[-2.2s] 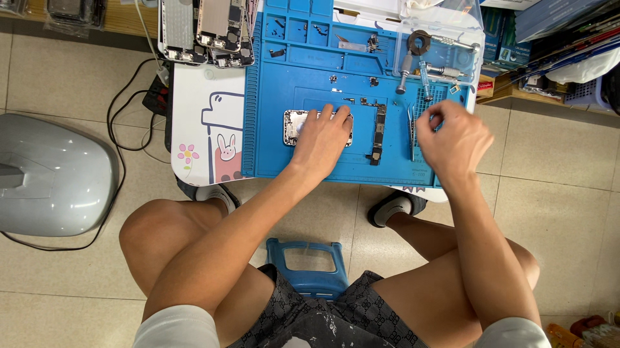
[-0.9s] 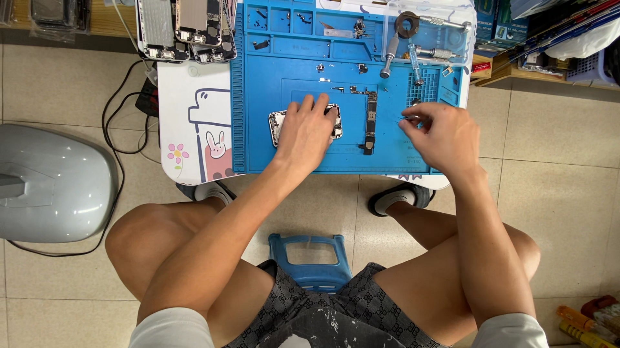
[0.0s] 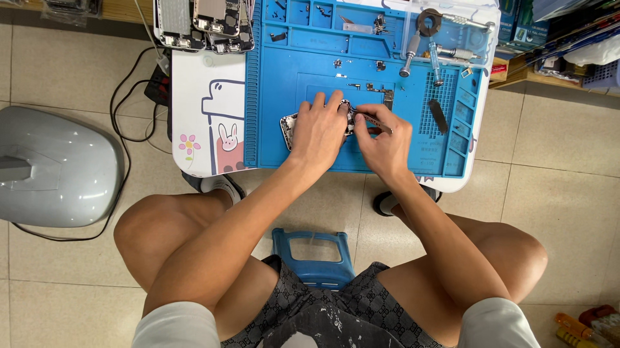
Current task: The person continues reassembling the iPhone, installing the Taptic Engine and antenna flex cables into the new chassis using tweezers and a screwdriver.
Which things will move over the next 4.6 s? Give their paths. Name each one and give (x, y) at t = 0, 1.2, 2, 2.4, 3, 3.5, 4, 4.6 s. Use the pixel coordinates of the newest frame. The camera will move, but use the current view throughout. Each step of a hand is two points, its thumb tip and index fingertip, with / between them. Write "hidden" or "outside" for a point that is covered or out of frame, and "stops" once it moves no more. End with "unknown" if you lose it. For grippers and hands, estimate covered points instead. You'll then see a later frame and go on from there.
curved metal tweezers: (373, 121) (368, 124) (365, 126) (375, 120) (371, 124) (403, 115) (443, 124) (460, 122)
left hand: (339, 134)/(340, 111) (336, 130)/(339, 112) (337, 129)/(337, 112) (338, 135)/(339, 113) (338, 138)/(339, 115) (337, 137)/(352, 108) (379, 106)/(385, 98) (395, 105)/(395, 109)
right hand: (361, 115)/(357, 110) (356, 114)/(352, 110) (355, 118)/(350, 114) (362, 114)/(356, 107) (359, 115)/(354, 111) (380, 110)/(377, 102) (416, 120)/(411, 113) (431, 117)/(426, 113)

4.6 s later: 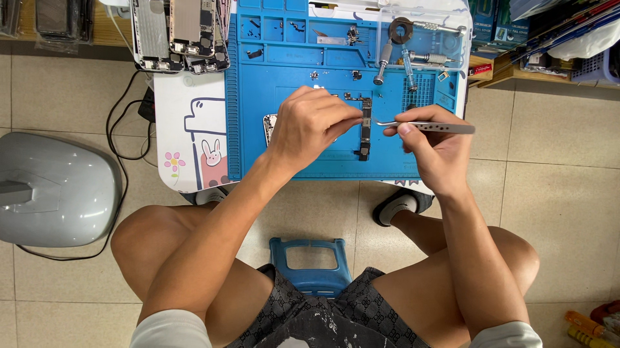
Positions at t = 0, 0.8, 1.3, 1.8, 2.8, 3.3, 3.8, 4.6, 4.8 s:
curved metal tweezers: (426, 127) (413, 139) (408, 140) (413, 144) (404, 159) stops
left hand: (361, 114)/(361, 118) (365, 115)/(363, 120) (363, 117)/(363, 121) (343, 135)/(345, 125) (319, 144)/(330, 123) stops
right hand: (397, 124)/(393, 119) (387, 129)/(386, 132) (383, 130)/(380, 135) (392, 146)/(392, 141) (387, 163)/(388, 154) (388, 163)/(388, 153) (388, 165)/(389, 156) stops

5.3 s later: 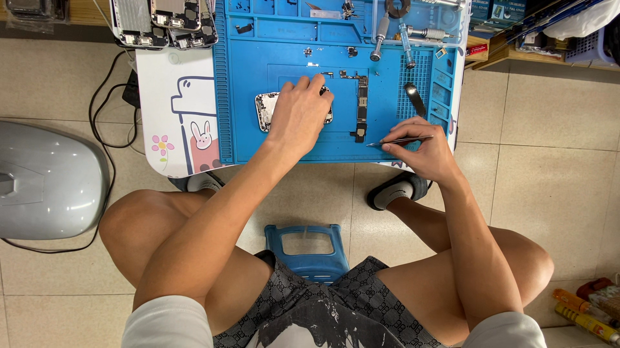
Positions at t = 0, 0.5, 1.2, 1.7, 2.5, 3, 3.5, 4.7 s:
open iPhone chassis: (294, 108) (293, 108) (294, 110) (294, 108) (307, 108) (309, 103) stops
curved metal tweezers: (400, 140) (400, 139) (417, 117) (398, 106) (394, 111) stops
left hand: (315, 124)/(324, 102) (314, 121)/(324, 103) (315, 124)/(323, 105) (309, 127)/(319, 103) (320, 125)/(331, 104) (310, 116)/(328, 106) (309, 114)/(325, 97) (321, 109)/(337, 103)
right hand: (384, 146)/(383, 139) (384, 143)/(383, 135) (405, 111)/(405, 103) (396, 117)/(390, 105) (423, 61)/(424, 58) (396, 66)/(405, 43) (377, 67)/(375, 29) (394, 84)/(401, 93)

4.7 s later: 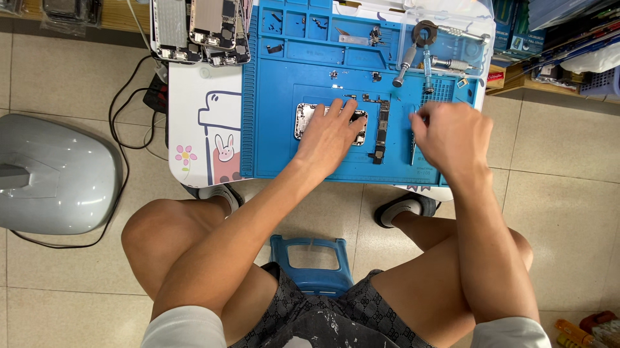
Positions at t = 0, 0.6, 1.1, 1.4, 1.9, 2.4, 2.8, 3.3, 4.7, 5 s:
curved metal tweezers: (414, 141) (421, 137) (406, 128) (397, 122) (392, 122) stops
right hand: (418, 113)/(423, 122) (424, 134)/(431, 122) (399, 129)/(393, 124) (391, 121)/(385, 114) (383, 122)/(385, 120) (384, 122)/(385, 120) (386, 122)/(382, 120) stops

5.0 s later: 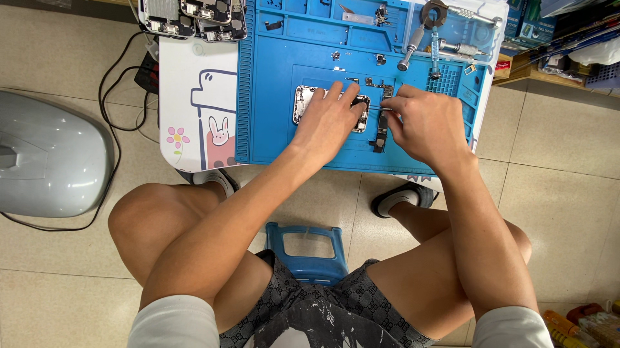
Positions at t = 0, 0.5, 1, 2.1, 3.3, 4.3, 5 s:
curved metal tweezers: (393, 110) (394, 109) (394, 109) (391, 107) (396, 101) (411, 82) (443, 82)
left hand: (340, 115)/(359, 109) (339, 115)/(358, 110) (338, 116)/(354, 109) (342, 113)/(354, 109) (347, 124)/(349, 110) (371, 71)/(375, 76) (302, 5)/outside
right hand: (390, 113)/(386, 107) (392, 109)/(386, 105) (391, 110)/(385, 105) (389, 108)/(382, 104) (393, 100)/(387, 98) (411, 79)/(400, 78) (436, 82)/(430, 72)

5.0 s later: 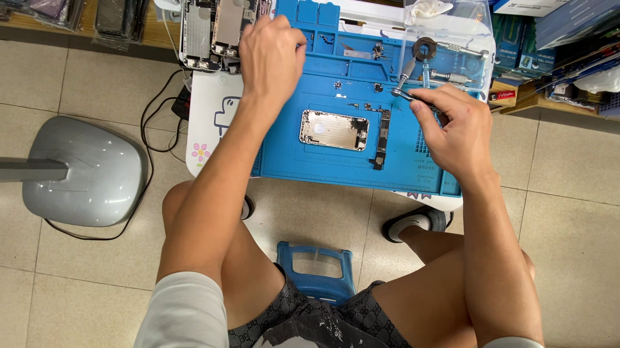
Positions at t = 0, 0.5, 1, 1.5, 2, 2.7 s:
curved metal tweezers: (420, 102) (401, 102) (402, 104) (398, 108) (396, 110) (430, 91)
left hand: (304, 44)/(302, 38) (278, 55)/(285, 58) (303, 51)/(300, 48) (304, 51)/(303, 51) (291, 52)/(295, 51) (319, 51)/(302, 82)
right hand: (413, 101)/(409, 94) (394, 101)/(391, 94) (394, 103)/(391, 97) (389, 109)/(389, 100) (386, 111)/(385, 103) (428, 92)/(429, 84)

